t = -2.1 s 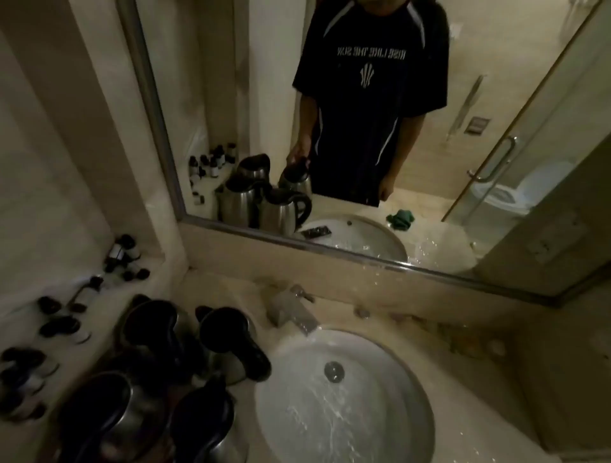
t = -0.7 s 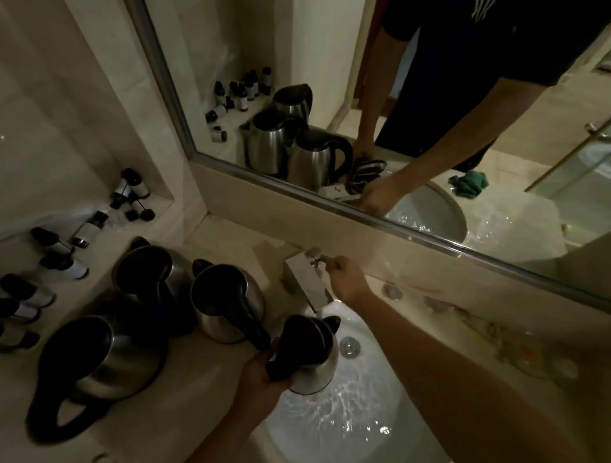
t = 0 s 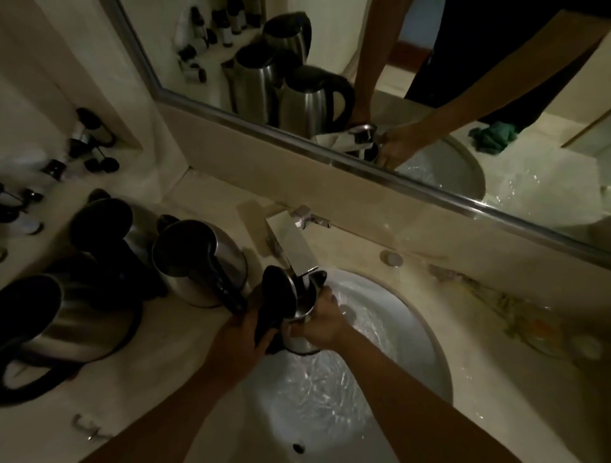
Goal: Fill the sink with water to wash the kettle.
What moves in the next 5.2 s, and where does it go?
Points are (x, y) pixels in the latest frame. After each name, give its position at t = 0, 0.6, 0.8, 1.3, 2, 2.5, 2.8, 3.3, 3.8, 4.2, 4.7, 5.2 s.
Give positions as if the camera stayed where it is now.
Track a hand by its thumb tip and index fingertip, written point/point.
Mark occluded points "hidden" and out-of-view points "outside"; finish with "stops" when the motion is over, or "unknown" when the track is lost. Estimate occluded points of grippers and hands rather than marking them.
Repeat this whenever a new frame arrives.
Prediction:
left hand: (274, 324)/(261, 293) (273, 325)/(260, 301) (272, 324)/(257, 297) (274, 326)/(261, 297) (274, 325)/(261, 294) (275, 327)/(263, 299) (274, 329)/(261, 310) stops
right hand: (278, 328)/(312, 286) (285, 322)/(312, 289) (284, 325)/(314, 284) (287, 329)/(319, 290) stops

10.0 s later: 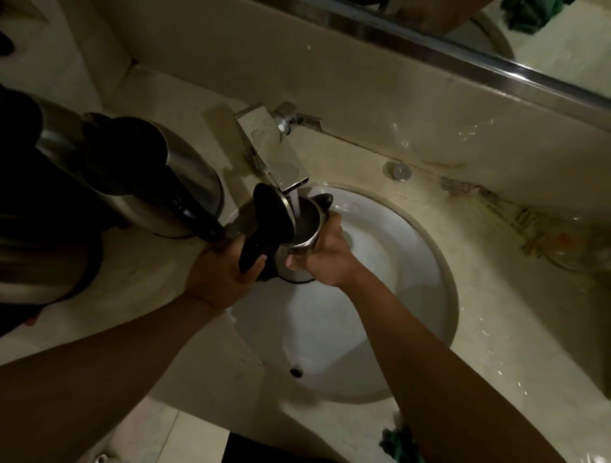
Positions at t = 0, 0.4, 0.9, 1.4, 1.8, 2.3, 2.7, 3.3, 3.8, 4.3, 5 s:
right hand: (281, 260)/(313, 214) (285, 260)/(315, 216) (282, 261)/(314, 215) (284, 261)/(314, 216) (284, 262)/(314, 216) (284, 261)/(315, 215) (284, 261)/(317, 216) (284, 263)/(315, 216) (286, 264)/(317, 218) (285, 263)/(317, 216) (286, 273)/(321, 222)

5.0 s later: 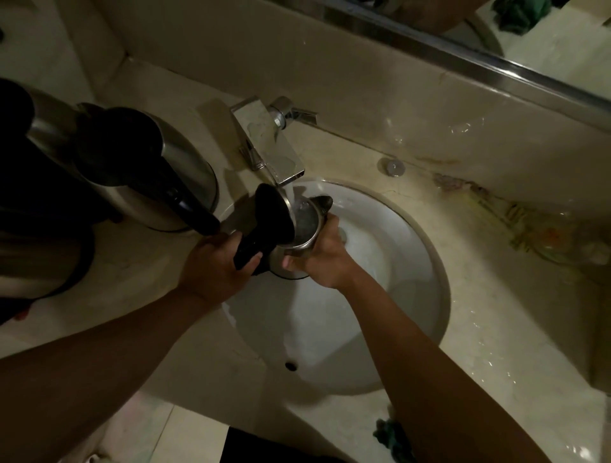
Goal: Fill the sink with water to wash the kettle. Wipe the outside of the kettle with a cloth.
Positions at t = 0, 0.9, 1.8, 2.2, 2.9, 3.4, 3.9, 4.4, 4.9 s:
steel kettle with black lid and handle: (288, 235) (284, 254) (278, 292) (271, 294) (268, 296) (238, 301) (230, 305) stops
green cloth: (391, 439) (391, 439) (391, 439) (398, 450) (389, 430) (364, 346) (373, 339) (342, 327) (292, 362)
left hand: (255, 254)/(239, 252) (256, 266)/(244, 259) (257, 302)/(256, 294) (257, 304)/(250, 301) (249, 301)/(240, 301) (221, 311)/(216, 306) (205, 318)/(203, 312) stops
right hand: (281, 268)/(316, 217) (282, 280)/(299, 229) outside/(432, 436) (385, 456)/(404, 425) (435, 379)/(416, 351) (406, 326)/(360, 302) (405, 283)/(378, 293) (368, 290)/(335, 293) (318, 329)/(326, 329)

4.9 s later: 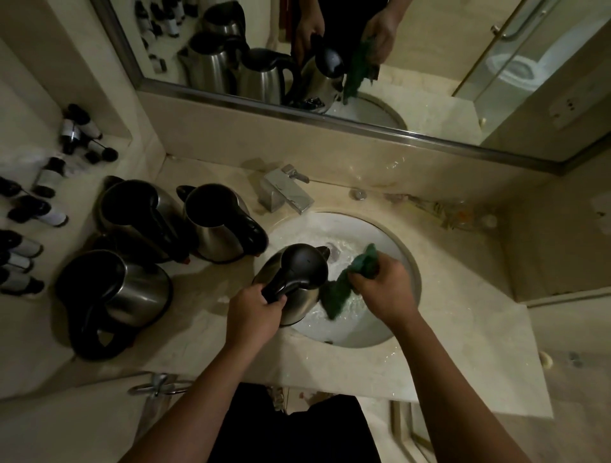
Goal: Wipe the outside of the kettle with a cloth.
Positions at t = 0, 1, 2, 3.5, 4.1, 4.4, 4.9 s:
steel kettle with black lid and handle: (294, 282) (291, 281) (341, 255) (329, 251) (323, 238) (342, 217) (358, 215)
green cloth: (349, 281) (332, 256) (394, 214) (355, 233) (360, 205) (374, 253) (420, 237)
left hand: (283, 292)/(277, 291) (287, 296)/(285, 295) (334, 261)/(331, 267) (318, 249)/(317, 249) (323, 241)/(325, 236) (324, 229)/(323, 242) (328, 206)/(301, 208)
right hand: (352, 276)/(356, 275) (327, 259)/(322, 257) (393, 221)/(374, 219) (353, 184)/(335, 178) (344, 223)/(360, 187) (340, 268)/(375, 228) (396, 213)/(395, 224)

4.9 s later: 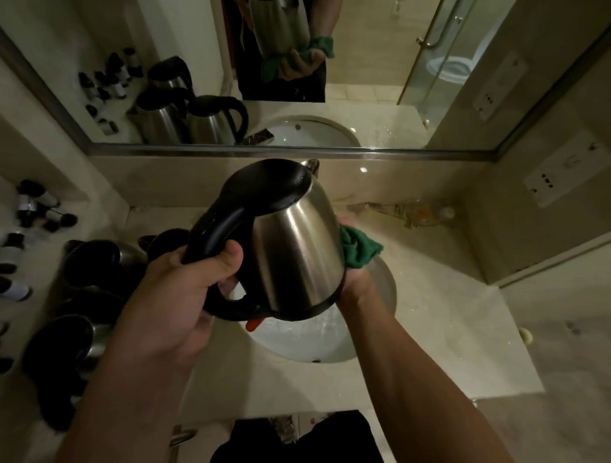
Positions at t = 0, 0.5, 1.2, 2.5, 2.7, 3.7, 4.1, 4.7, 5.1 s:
steel kettle with black lid and handle: (282, 241) (280, 242) (287, 231) (283, 257) (287, 262) (288, 262) (305, 264) (325, 234) (333, 215)
green cloth: (357, 246) (344, 286) (323, 285) (328, 225) (324, 300) (352, 254) (351, 283) (349, 321) (376, 292)
left hand: (235, 242)/(239, 242) (245, 238)/(248, 237) (267, 249)/(263, 257) (267, 286)/(258, 301) (266, 288)/(262, 302) (255, 284)/(250, 287) (241, 267)/(226, 266) (261, 238)/(260, 238) (289, 239)/(285, 242)
right hand: (337, 227)/(330, 239) (307, 251)/(276, 254) (331, 268)/(322, 266) (304, 275)/(318, 229) (340, 249)/(328, 230) (365, 201)/(323, 209) (324, 185)/(318, 201) (344, 276)/(316, 278) (394, 263)/(372, 250)

